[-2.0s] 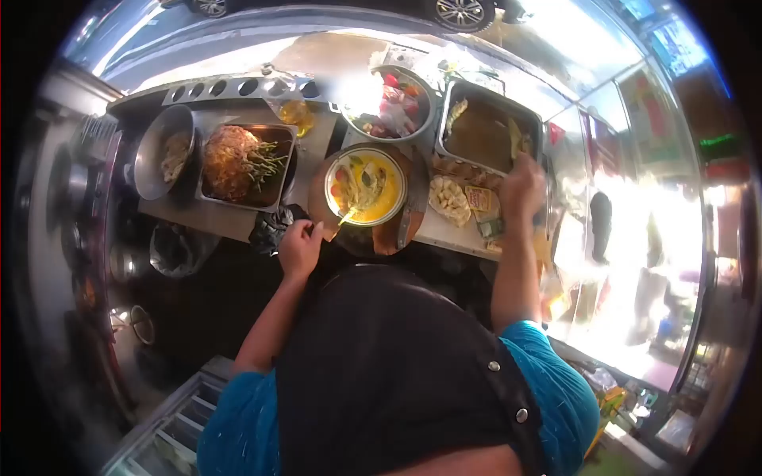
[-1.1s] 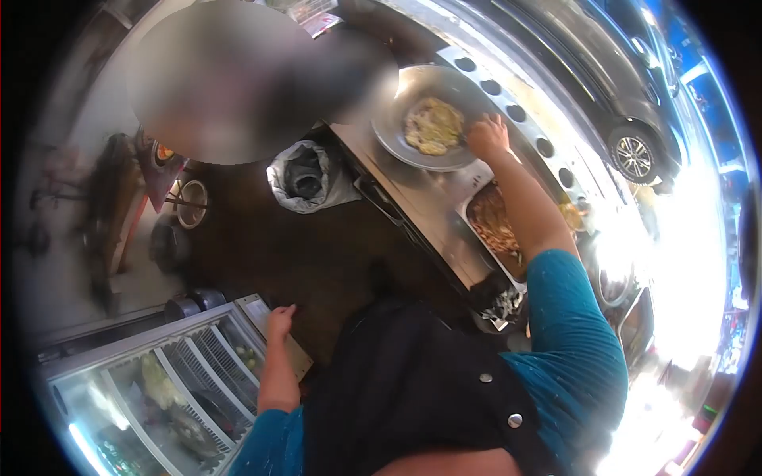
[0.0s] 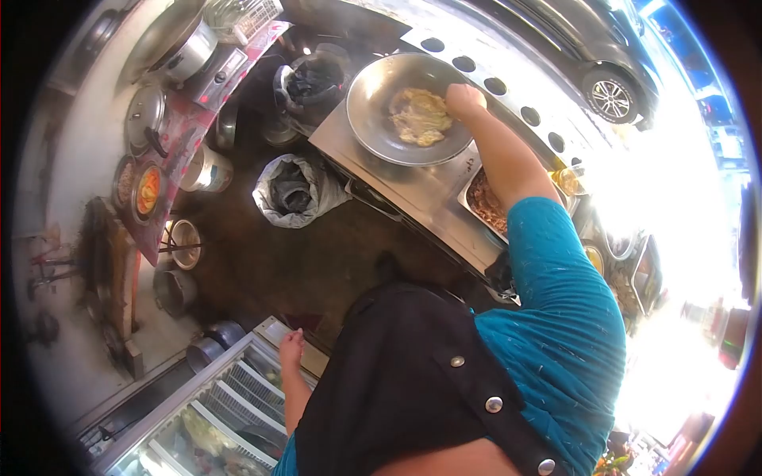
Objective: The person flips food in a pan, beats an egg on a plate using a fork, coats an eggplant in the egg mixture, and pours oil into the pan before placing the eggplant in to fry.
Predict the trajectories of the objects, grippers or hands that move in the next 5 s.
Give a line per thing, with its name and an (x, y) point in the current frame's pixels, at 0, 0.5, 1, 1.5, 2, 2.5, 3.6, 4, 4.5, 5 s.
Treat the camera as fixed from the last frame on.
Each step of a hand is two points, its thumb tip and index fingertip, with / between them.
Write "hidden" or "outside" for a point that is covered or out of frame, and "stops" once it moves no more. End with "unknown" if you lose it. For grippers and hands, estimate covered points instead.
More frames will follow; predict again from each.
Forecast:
browned eggplant omelette: (419, 115) (392, 114) (412, 112) (400, 117) (401, 98) (421, 108) stops
left hand: (299, 328)/(301, 333) (317, 337)/(319, 346) (309, 329)/(311, 335) (316, 328)/(318, 334) (319, 333)/(321, 340) (347, 304)/(344, 312) (507, 299)/(507, 281) stops
right hand: (452, 103)/(453, 101) (431, 105)/(427, 104) (446, 98)/(445, 99) (399, 118)/(394, 115) (420, 114)/(415, 112) (470, 270)/(476, 272) (582, 339)/(582, 326) (571, 338)/(571, 327) (562, 318)/(559, 308) unknown

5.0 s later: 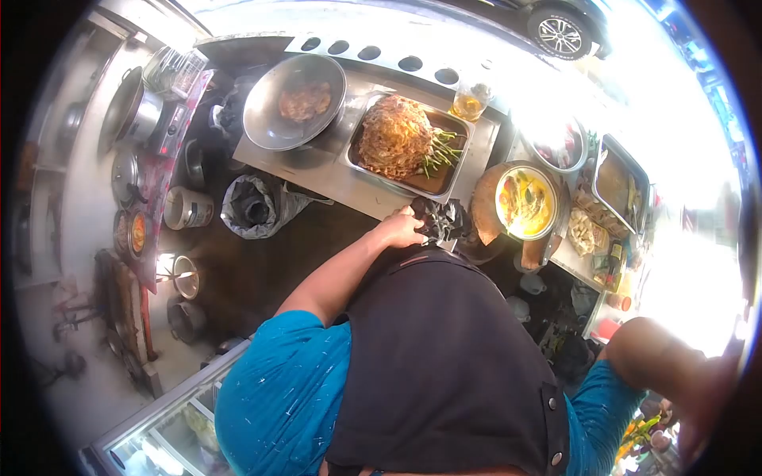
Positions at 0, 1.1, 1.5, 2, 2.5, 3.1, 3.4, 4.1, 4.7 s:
left hand: (424, 241)/(422, 225) (430, 246)/(423, 234) (432, 251)/(430, 219) (434, 248)/(425, 220) (439, 246)/(423, 218) (437, 243)/(417, 211) (441, 245)/(417, 215) stops

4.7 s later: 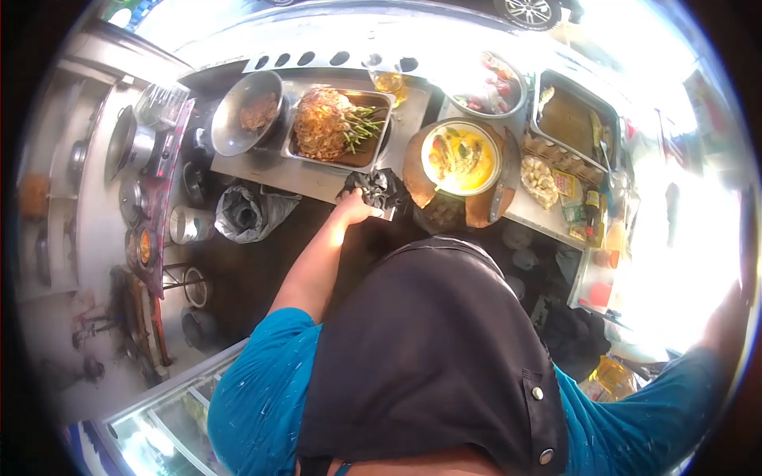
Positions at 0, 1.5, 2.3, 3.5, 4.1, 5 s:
left hand: (381, 216)/(359, 189) (375, 215)/(355, 191) (369, 203)/(360, 202) (296, 266)/(290, 279) (263, 307)/(271, 316) (258, 280)/(262, 286)

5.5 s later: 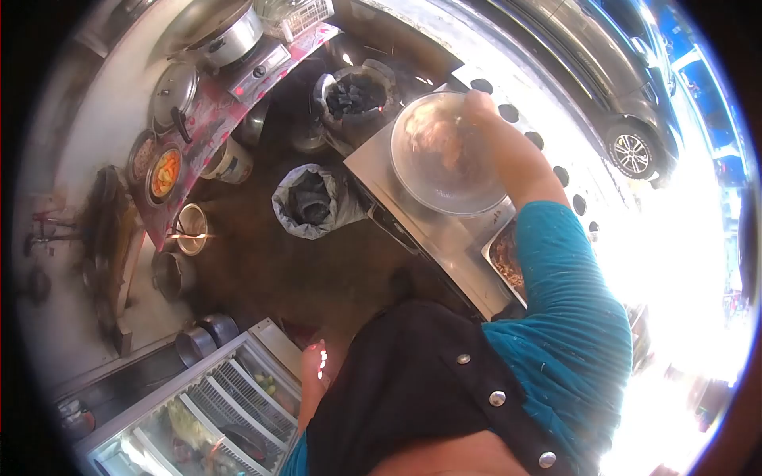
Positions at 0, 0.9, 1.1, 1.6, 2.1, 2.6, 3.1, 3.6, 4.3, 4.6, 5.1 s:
browned eggplant omelette: (443, 140) (458, 168) (462, 164) (467, 181) (460, 145) (441, 157) (451, 156) stops
metal fork: hidden (464, 163) (470, 157) (482, 170) (469, 125) (464, 161) (478, 191) stops
left hand: (321, 339)/(324, 347) (335, 315)/(335, 320) (343, 335)/(338, 339) (343, 318)/(342, 323) (347, 327)/(344, 338) (344, 329)/(342, 339) (355, 314)/(347, 315) (440, 302)/(428, 305) (439, 354)/(425, 352) (468, 350)/(461, 348) outside
right hand: (465, 110)/(467, 107) (477, 168)/(473, 167) (483, 155)/(479, 154) (495, 167)/(490, 165) (483, 117)/(479, 117) (477, 160)/(471, 158) (506, 315)/(505, 307) (514, 347)/(515, 331) (515, 337)/(517, 332) stops

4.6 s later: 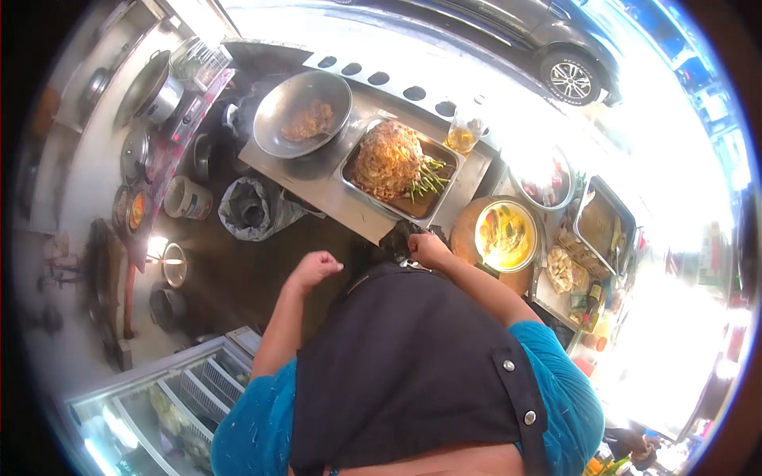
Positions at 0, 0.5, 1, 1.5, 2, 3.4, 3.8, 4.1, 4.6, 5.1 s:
browned eggplant omelette: (307, 121) (307, 121) (307, 121) (307, 121) (307, 121) (307, 121) (304, 121) (302, 123) (319, 132) (317, 131)
left hand: (341, 268)/(335, 268) (190, 471)/outside (203, 449)/(211, 451) (222, 456)/(227, 461) (232, 450)/(239, 448) (309, 317)/(310, 324) (268, 300)/(271, 307) (267, 286)/(269, 291) (263, 265)/(264, 270) (271, 268)/(271, 274)
right hand: (414, 255)/(414, 249) (413, 259)/(413, 252) (412, 258)/(413, 249) (410, 259)/(413, 250) (412, 258)/(413, 250) (319, 128)/(320, 127) (323, 127)/(324, 127) (314, 122)/(317, 121) (334, 121)/(334, 120) (327, 114)/(324, 112)

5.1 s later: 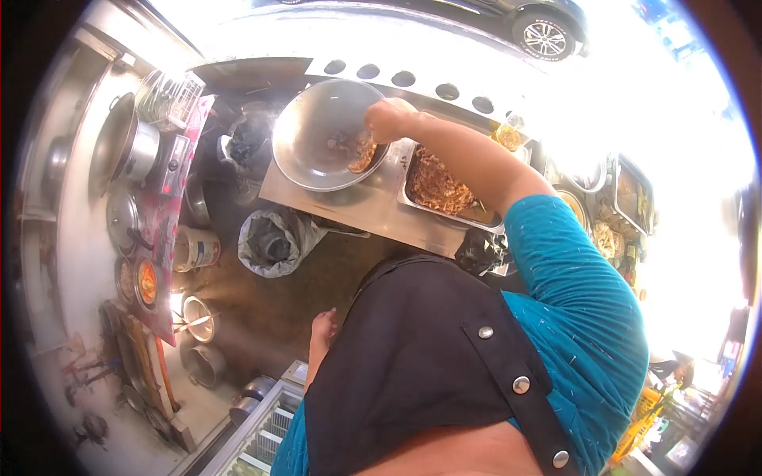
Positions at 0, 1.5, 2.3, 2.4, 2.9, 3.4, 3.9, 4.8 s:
browned eggplant omelette: (361, 151) (432, 142) (455, 159) stops
round plate with red pattern: (560, 223) (560, 223) (560, 223) (560, 223) (561, 222) (568, 223) (493, 142) (310, 133)
flattened eggplant in raw egg: (561, 221) (561, 221) (561, 221) (561, 221) (561, 221) (568, 225) (491, 146) (319, 131)
metal fork: hidden (495, 125) (617, 252) (615, 260) (638, 262) (645, 265) (652, 251) (323, 121)
left hand: (335, 307)/(335, 313) (345, 289)/(344, 294) (451, 277)/(444, 282) (493, 274)/(485, 275) (537, 226)/(533, 228) (541, 228)/(541, 232) (456, 169)/(457, 172) (293, 154)/(293, 160)
right hand: (384, 133)/(376, 131) (454, 111)/(457, 104) (584, 241)/(582, 238) (575, 258)/(574, 249) (566, 256)/(569, 254) (583, 265)/(586, 264) (537, 192)/(538, 194) (361, 128)/(355, 128)

